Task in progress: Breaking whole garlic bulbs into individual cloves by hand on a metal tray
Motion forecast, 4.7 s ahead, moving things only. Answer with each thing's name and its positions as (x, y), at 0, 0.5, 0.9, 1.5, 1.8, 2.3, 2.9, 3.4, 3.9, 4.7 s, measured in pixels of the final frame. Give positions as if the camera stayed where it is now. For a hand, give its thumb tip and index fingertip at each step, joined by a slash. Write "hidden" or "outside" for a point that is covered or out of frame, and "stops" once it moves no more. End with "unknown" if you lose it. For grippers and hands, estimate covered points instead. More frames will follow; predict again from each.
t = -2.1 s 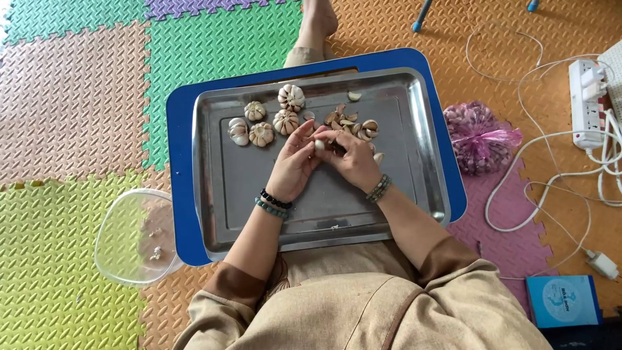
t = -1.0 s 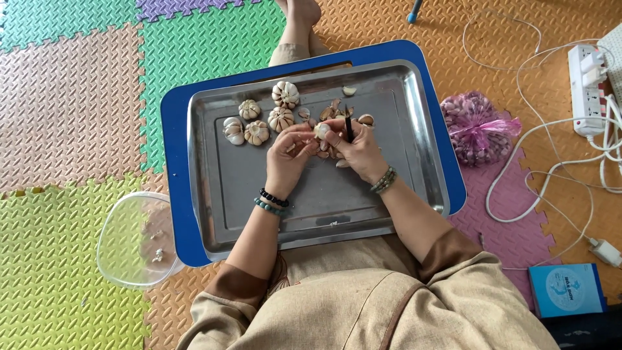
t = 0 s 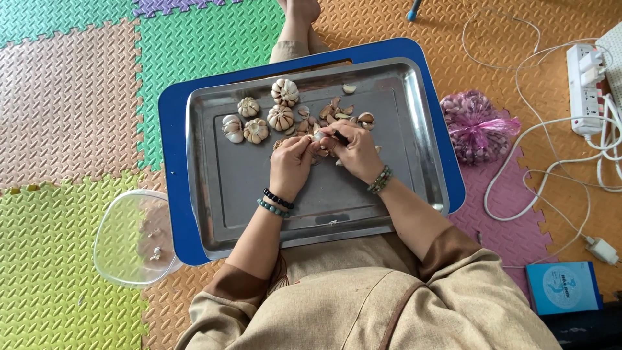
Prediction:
small black-handled knife: (340, 138) (332, 137) (332, 135) (327, 144) (331, 139) (335, 131) (290, 164) (313, 138) (327, 133) (330, 133)
large white garlic bulb: (284, 92) (284, 92) (284, 92) (284, 92) (284, 92) (284, 92) (284, 92) (284, 92) (289, 97) (306, 124)
left hand: (317, 142)/(314, 141) (317, 141)/(315, 129) (316, 138)/(317, 141) (315, 140)/(316, 152) (317, 142)/(317, 152) (267, 120)/(278, 138) (133, 229)/(107, 215) (280, 102)/(276, 73) (304, 113)/(293, 85) (310, 132)/(299, 109)
right hand: (319, 138)/(321, 128) (320, 139)/(321, 134) (320, 137)/(322, 132) (322, 140)/(322, 137) (325, 139)/(327, 134) (326, 134)/(328, 124) (292, 152)/(295, 155) (310, 140)/(317, 128) (323, 137)/(328, 124) (314, 129)/(312, 111)

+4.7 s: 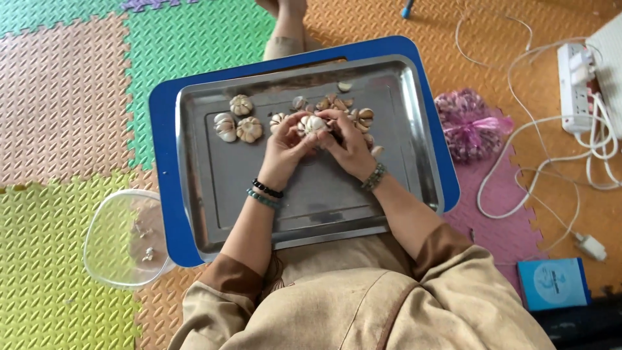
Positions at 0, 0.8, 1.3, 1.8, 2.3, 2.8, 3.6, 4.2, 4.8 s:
small black-handled knife: (335, 135) (338, 139) (343, 135) (360, 124) (355, 126) (353, 129) (368, 122) (347, 139) (345, 138)
large white garlic bulb: (312, 126) (318, 140) (322, 143) (329, 139) (326, 141) (324, 137) (316, 131) (321, 137) (324, 138)
left hand: (316, 134)/(306, 112) (317, 131)/(315, 127) (325, 134)/(321, 130) (320, 135)/(320, 127) (330, 142)/(330, 127) (326, 139)/(326, 124) (312, 127)/(317, 117) (318, 131)/(326, 126) (321, 133)/(330, 134)
right hand: (320, 131)/(318, 114) (321, 133)/(320, 122) (332, 129)/(326, 126) (341, 123)/(326, 123) (342, 123)/(333, 124) (335, 123)/(329, 122) (350, 116)/(336, 113) (320, 141)/(323, 125) (320, 139)/(325, 130)

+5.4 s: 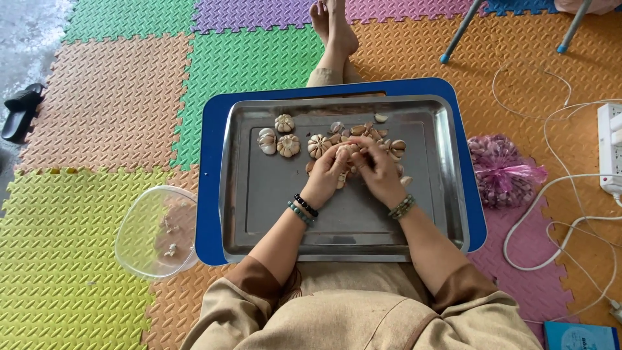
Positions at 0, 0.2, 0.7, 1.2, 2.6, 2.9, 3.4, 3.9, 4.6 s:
small black-handled knife: (368, 158) (374, 155) (394, 148) (374, 158) (398, 146) (384, 150) (383, 152) (393, 147) (380, 155)
left hand: (345, 149)/(351, 145) (348, 151)/(352, 143) (335, 142)/(345, 136) (349, 151)/(353, 142) (330, 141)/(342, 147) (338, 145)/(344, 140) (348, 151)/(355, 144) (342, 148)/(347, 140) (357, 157)/(360, 145)
right hand: (347, 151)/(347, 137) (351, 152)/(350, 142) (374, 140)/(370, 137) (346, 154)/(352, 143) (374, 138)/(375, 140) (369, 141)/(365, 136) (360, 143)/(355, 141) (360, 144)/(377, 127) (362, 147)/(355, 146)

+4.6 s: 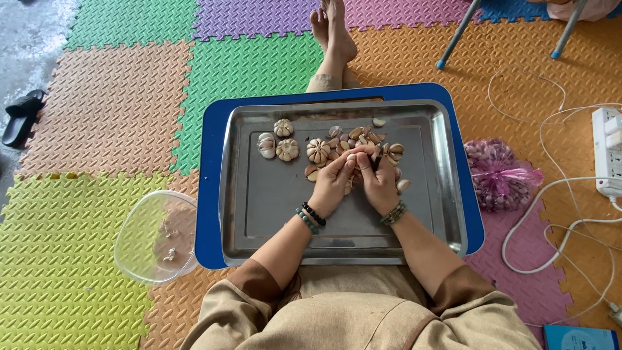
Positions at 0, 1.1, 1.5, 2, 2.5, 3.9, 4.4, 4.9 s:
small black-handled knife: (378, 158) (374, 159) (365, 166) (375, 158) (377, 154) (368, 162) (369, 159) (379, 154)
large white garlic bulb: (354, 158) (352, 159) (354, 160) (349, 158) (341, 149) (335, 153) (340, 158) (334, 152)
left hand: (356, 161)/(358, 149) (353, 159)/(354, 155) (353, 162)/(353, 158) (342, 160)/(350, 153) (343, 156)/(337, 140) (342, 151)/(342, 143) (348, 155)/(345, 151) (336, 148)/(339, 143)
right hand: (360, 151)/(354, 149) (354, 152)/(355, 145) (353, 159)/(350, 152) (350, 152)/(349, 146) (356, 151)/(363, 132) (347, 156)/(346, 146) (356, 153)/(352, 154) (358, 151)/(365, 138)

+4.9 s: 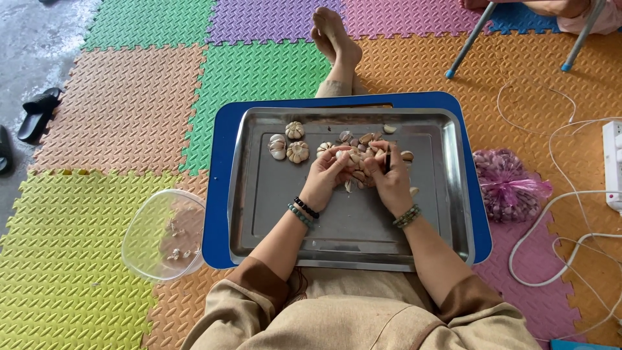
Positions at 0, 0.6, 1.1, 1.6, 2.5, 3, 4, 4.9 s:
large white garlic bulb: (343, 157) (356, 165) (352, 157) (359, 163) (356, 166) (358, 164) (362, 163) (360, 154)
left hand: (345, 153)/(348, 148) (359, 164)/(361, 156) (351, 155)/(353, 150) (360, 165)/(358, 158) (359, 164)/(358, 155) (363, 161)/(361, 152) (362, 160)/(364, 151) (350, 159)/(352, 147)
right hand: (367, 157)/(375, 145) (373, 148)/(364, 149) (366, 157)/(374, 144) (371, 151)/(366, 150) (362, 162)/(365, 155) (364, 157)/(367, 152) (366, 154)/(367, 153) (379, 148)/(378, 147)

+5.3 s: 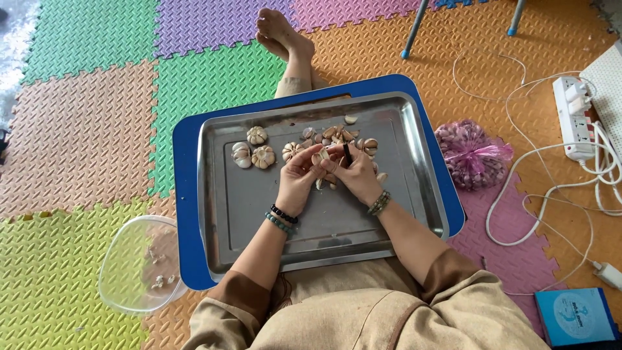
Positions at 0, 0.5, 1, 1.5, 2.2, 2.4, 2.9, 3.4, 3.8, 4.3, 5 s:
small black-handled knife: (347, 155) (347, 155) (347, 155) (347, 156) (348, 155) (346, 157) (344, 157) (335, 166) (344, 160) (345, 164) (367, 143)
left hand: (323, 163)/(318, 144) (323, 157)/(322, 147) (322, 161)/(321, 151) (319, 162)/(321, 152) (318, 161)/(319, 152) (321, 162)/(320, 157) (320, 159)/(319, 155) (311, 158)/(316, 151) (326, 164)/(324, 152) (328, 165)/(331, 160) (320, 160)/(330, 155)
right hand: (320, 161)/(328, 152) (323, 158)/(325, 153) (322, 161)/(324, 155) (328, 160)/(328, 155) (326, 155)/(328, 152) (321, 162)/(325, 158) (319, 164)/(323, 155) (310, 172)/(318, 158) (326, 158)/(329, 152) (326, 157)/(325, 155) (349, 139)/(339, 149)

